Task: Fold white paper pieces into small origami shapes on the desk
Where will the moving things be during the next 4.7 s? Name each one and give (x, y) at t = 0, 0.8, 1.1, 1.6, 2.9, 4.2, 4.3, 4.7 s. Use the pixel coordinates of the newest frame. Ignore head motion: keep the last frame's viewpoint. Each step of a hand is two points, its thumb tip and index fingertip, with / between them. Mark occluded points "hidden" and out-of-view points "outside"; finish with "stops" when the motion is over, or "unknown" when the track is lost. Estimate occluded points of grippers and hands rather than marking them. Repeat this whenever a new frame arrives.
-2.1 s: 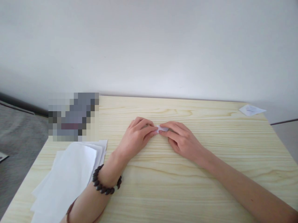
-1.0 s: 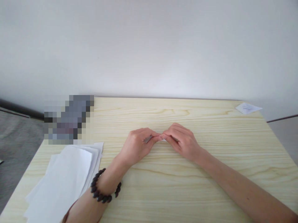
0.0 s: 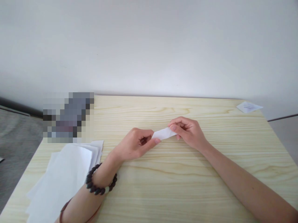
white origami paper boat: (164, 133) (162, 139) (162, 137) (165, 134) (160, 133) (161, 129) stops
left hand: (159, 140)/(148, 149) (161, 143)/(154, 150) (161, 139)/(158, 148) (164, 138)/(149, 151) (162, 138)/(155, 137) (160, 138)/(157, 124) (159, 136)/(158, 126) (156, 132)/(156, 128)
right hand: (169, 127)/(167, 129) (164, 136)/(164, 142) (163, 138)/(167, 145) (168, 128)/(160, 133) (167, 129)/(164, 130) (171, 124)/(164, 125) (171, 125)/(165, 125) (170, 128)/(166, 124)

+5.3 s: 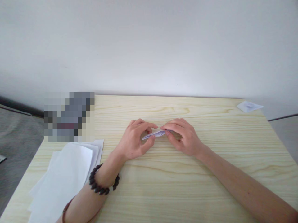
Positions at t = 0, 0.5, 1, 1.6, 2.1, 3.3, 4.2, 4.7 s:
white origami paper boat: (157, 133) (157, 134) (158, 135) (161, 134) (160, 132) (162, 133) (160, 126) (160, 123)
left hand: (153, 137)/(158, 129) (153, 140)/(158, 129) (156, 141)/(155, 134) (156, 138)/(158, 135) (158, 134)/(157, 129) (157, 135)/(159, 131) (154, 132)/(158, 123) (149, 126)/(150, 124)
right hand: (167, 132)/(162, 130) (166, 136)/(160, 133) (163, 137)/(161, 136) (163, 137)/(162, 134) (163, 135)/(161, 133) (161, 134)/(161, 131) (166, 131)/(163, 125) (169, 124)/(169, 121)

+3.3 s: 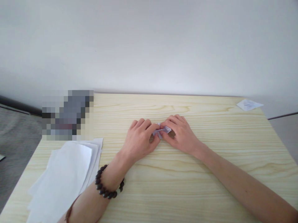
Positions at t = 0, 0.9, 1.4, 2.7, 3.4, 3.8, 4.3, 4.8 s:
white origami paper boat: (161, 131) (159, 125) (160, 121) (157, 127) (158, 124) (158, 124) (166, 119) (253, 117)
left hand: (157, 133)/(159, 130) (154, 130)/(158, 122) (148, 125)/(149, 122) (149, 125)/(152, 127) (150, 126)/(150, 121) (148, 124)/(151, 125) (147, 121)/(149, 120) (169, 124)/(167, 113)
right hand: (161, 132)/(161, 130) (165, 130)/(163, 123) (169, 122)/(169, 119) (168, 127)/(162, 129) (167, 124)/(165, 119) (169, 122)/(165, 123) (178, 116)/(174, 115) (265, 119)/(261, 116)

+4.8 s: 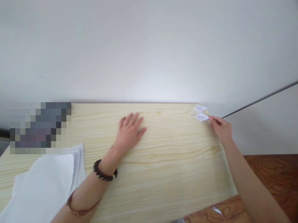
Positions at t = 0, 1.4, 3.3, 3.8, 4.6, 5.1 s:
white rectangular paper sheet: (47, 186) (47, 186) (117, 126) (134, 122) (133, 123) (133, 129)
left hand: (145, 128)/(144, 118) (130, 135)/(130, 123) (119, 148)/(123, 144) (130, 132)/(133, 126) (126, 124)/(123, 120) (123, 124)/(116, 116)
right hand: (210, 118)/(209, 117) (140, 124)/(137, 121) (144, 120)/(141, 118) (149, 115)/(148, 110) (148, 116)/(148, 117) (145, 126)/(144, 126)

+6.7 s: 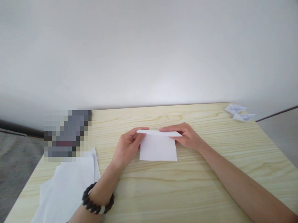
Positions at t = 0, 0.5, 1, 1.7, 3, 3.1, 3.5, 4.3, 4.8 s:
white rectangular paper sheet: (158, 142) (156, 140) (154, 138) (155, 138) (154, 138) (154, 138) (154, 138) (154, 140) (159, 146)
left hand: (146, 131)/(148, 130) (149, 133)/(146, 127) (148, 131)/(146, 127) (149, 133)/(147, 128) (148, 132)/(147, 129) (148, 132)/(147, 129) (148, 132)/(147, 129) (150, 131)/(147, 129) (155, 136)/(153, 135)
right hand: (167, 135)/(159, 134) (175, 129)/(159, 124) (164, 133)/(161, 131) (164, 131)/(160, 131) (163, 135)/(160, 129) (163, 135)/(160, 129) (164, 135)/(160, 129) (163, 137)/(159, 131) (163, 138)/(160, 137)

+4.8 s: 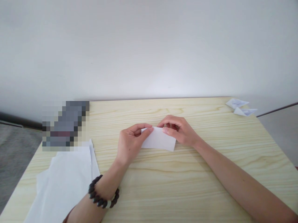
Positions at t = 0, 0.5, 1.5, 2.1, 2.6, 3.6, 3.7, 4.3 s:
white rectangular paper sheet: (158, 139) (163, 147) (155, 141) (154, 136) (161, 143) (156, 131) (157, 131) (153, 135)
left hand: (154, 128)/(151, 128) (157, 133)/(155, 134) (152, 128)/(149, 128) (148, 127)/(146, 128) (151, 134)/(153, 137) (146, 125)/(146, 128) (149, 125)/(147, 127) (151, 125)/(151, 124)
right hand: (162, 131)/(158, 130) (158, 135)/(161, 137) (170, 133)/(171, 136) (167, 127)/(163, 128) (162, 133)/(163, 137) (162, 123)/(163, 118) (162, 122)/(163, 121) (163, 127)/(159, 126)

